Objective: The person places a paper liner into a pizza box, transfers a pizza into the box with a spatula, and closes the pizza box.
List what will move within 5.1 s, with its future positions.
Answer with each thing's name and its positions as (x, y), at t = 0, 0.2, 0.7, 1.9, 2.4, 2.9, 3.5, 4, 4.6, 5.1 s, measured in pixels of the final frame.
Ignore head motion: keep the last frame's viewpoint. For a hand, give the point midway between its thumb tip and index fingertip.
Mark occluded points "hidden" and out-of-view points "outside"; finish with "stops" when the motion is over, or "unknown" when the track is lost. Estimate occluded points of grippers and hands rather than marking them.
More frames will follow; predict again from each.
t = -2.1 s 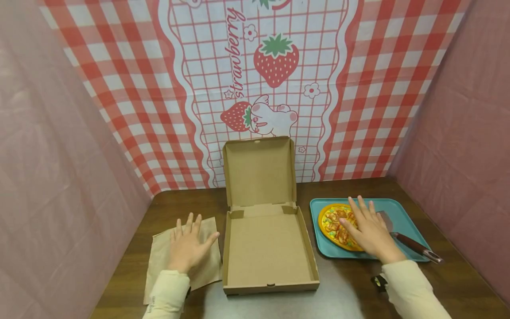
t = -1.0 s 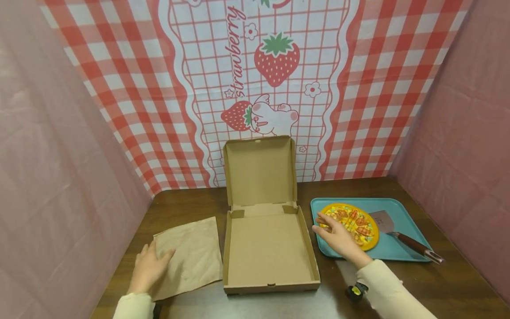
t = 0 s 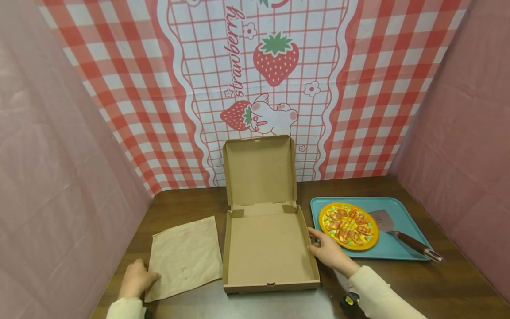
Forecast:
brown paper liner: (185, 257) (185, 257) (184, 260) (174, 235) (193, 221) (228, 223) (250, 235) (256, 240) (263, 244) (265, 249)
left hand: (158, 269) (159, 269) (156, 268) (150, 252) (169, 240) (201, 240) (221, 244) (229, 246) (234, 248) (236, 249)

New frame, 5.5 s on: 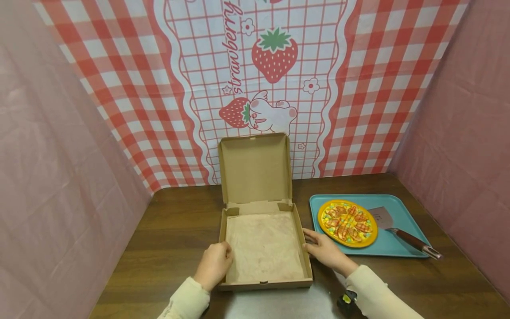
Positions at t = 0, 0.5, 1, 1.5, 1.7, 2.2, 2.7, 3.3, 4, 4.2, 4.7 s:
left hand: (235, 254) (233, 259) (235, 257) (234, 256) (235, 255) (257, 235) (287, 223) (322, 222) (331, 228) (329, 231) (327, 235)
right hand: (306, 235) (305, 235) (304, 235) (304, 235) (304, 235) (305, 233) (331, 217) (385, 201) (407, 224) (408, 229) (416, 235)

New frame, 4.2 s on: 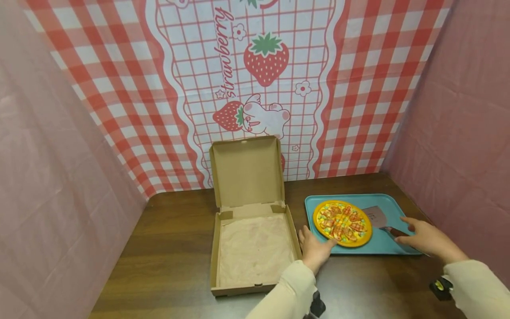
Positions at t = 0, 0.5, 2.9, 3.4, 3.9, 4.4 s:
metal spatula with wooden handle: (393, 231) (395, 232) (412, 235) (405, 233) (389, 230) (373, 226)
right hand: (401, 227) (409, 233) (440, 233) (430, 231) (415, 227) (397, 225)

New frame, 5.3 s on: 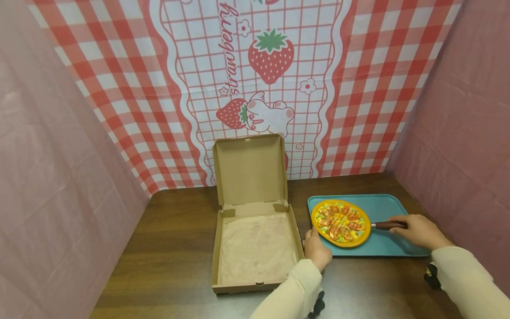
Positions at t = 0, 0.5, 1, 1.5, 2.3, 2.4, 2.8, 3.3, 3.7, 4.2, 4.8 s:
toy pizza: (341, 223) (344, 221) (346, 210) (336, 200) (288, 202) (282, 206) (265, 220) (260, 232) (257, 240) (255, 245) (255, 249)
metal spatula with wooden handle: (378, 225) (381, 225) (385, 216) (375, 207) (326, 203) (319, 205) (301, 215) (296, 225) (292, 232) (290, 235) (290, 237)
left hand: (325, 239) (326, 239) (324, 233) (302, 207) (228, 214) (224, 219) (219, 234) (223, 242) stops
right hand: (391, 226) (396, 225) (400, 216) (391, 206) (342, 203) (335, 204) (316, 214) (309, 222) (305, 228) (302, 233) (302, 233)

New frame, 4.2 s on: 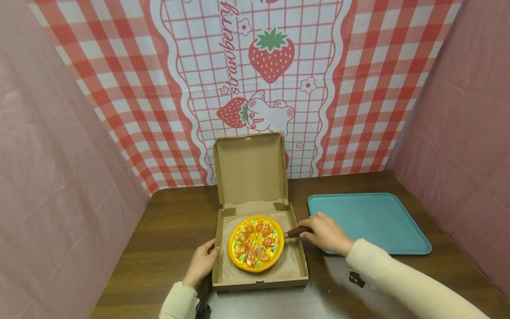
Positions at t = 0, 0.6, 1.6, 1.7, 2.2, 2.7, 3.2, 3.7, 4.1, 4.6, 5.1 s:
metal spatula with wooden handle: (291, 234) (291, 236) (295, 230) (296, 229) (298, 224) (300, 220) (303, 216) (306, 211) (319, 205) (356, 201) (390, 213)
right hand: (302, 231) (303, 232) (308, 225) (309, 224) (312, 219) (314, 216) (317, 213) (321, 208) (334, 205) (374, 205) (409, 217)

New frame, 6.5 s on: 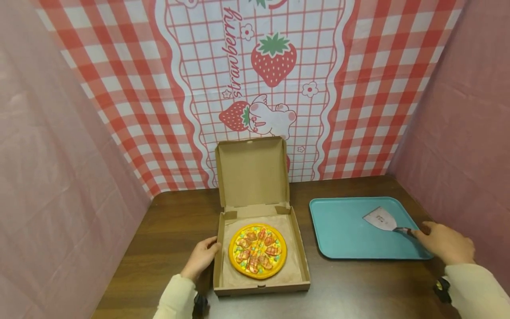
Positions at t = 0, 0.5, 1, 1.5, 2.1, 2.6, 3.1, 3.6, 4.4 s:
left hand: (223, 239) (217, 207) (217, 186) (223, 186) (226, 187) (224, 187) (219, 188) (217, 190) (212, 197)
right hand: (419, 226) (365, 189) (317, 172) (296, 176) (294, 177) (296, 176) (296, 172) (298, 173) (304, 184)

